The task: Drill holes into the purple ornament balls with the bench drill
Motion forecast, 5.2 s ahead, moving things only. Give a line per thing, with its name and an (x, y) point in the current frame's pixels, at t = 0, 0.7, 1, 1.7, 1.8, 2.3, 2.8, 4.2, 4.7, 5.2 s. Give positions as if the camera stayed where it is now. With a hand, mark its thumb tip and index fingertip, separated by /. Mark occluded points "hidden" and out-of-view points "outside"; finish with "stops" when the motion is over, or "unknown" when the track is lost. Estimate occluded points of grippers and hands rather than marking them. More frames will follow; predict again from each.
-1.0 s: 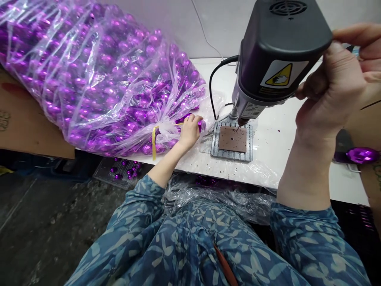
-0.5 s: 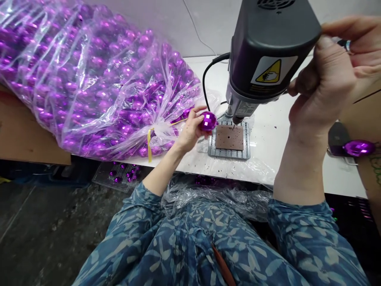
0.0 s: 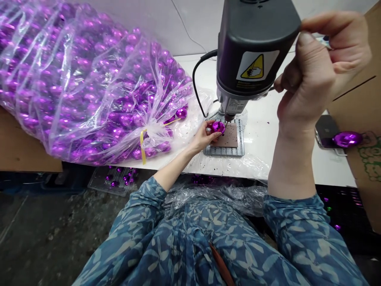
purple ornament ball: (218, 127) (222, 129) (224, 131) (225, 131) (225, 131) (225, 131) (225, 131) hidden hidden hidden
purple ornament ball: (181, 114) (181, 114) (181, 114) (181, 114) (181, 114) (181, 114) (181, 114) (181, 114) (179, 105) (199, 124)
drill feed lever with red knob: (286, 83) (284, 84) (284, 84) (285, 101) (284, 102) (275, 110) (282, 87) hidden hidden hidden
left hand: (221, 133)/(216, 122) (225, 136)/(220, 124) (226, 139)/(225, 126) (229, 138)/(225, 126) (229, 138)/(225, 126) (229, 138)/(224, 126) (229, 138)/(224, 126) (207, 176)/(208, 171) (188, 115)/(186, 105) (198, 118)/(196, 115)
right hand: (302, 27)/(298, 30) (288, 23)/(295, 23) (290, 21)/(297, 23) (291, 75)/(289, 69) (291, 80)/(288, 75) (282, 109)/(280, 104) (298, 39)/(299, 37) unknown

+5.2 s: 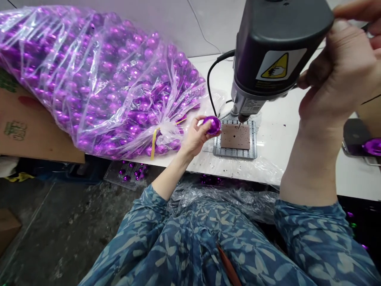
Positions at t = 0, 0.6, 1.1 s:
purple ornament ball: (211, 125) (231, 129) (235, 131)
left hand: (210, 119)/(208, 116) (231, 130)/(225, 124) (236, 136)/(232, 126)

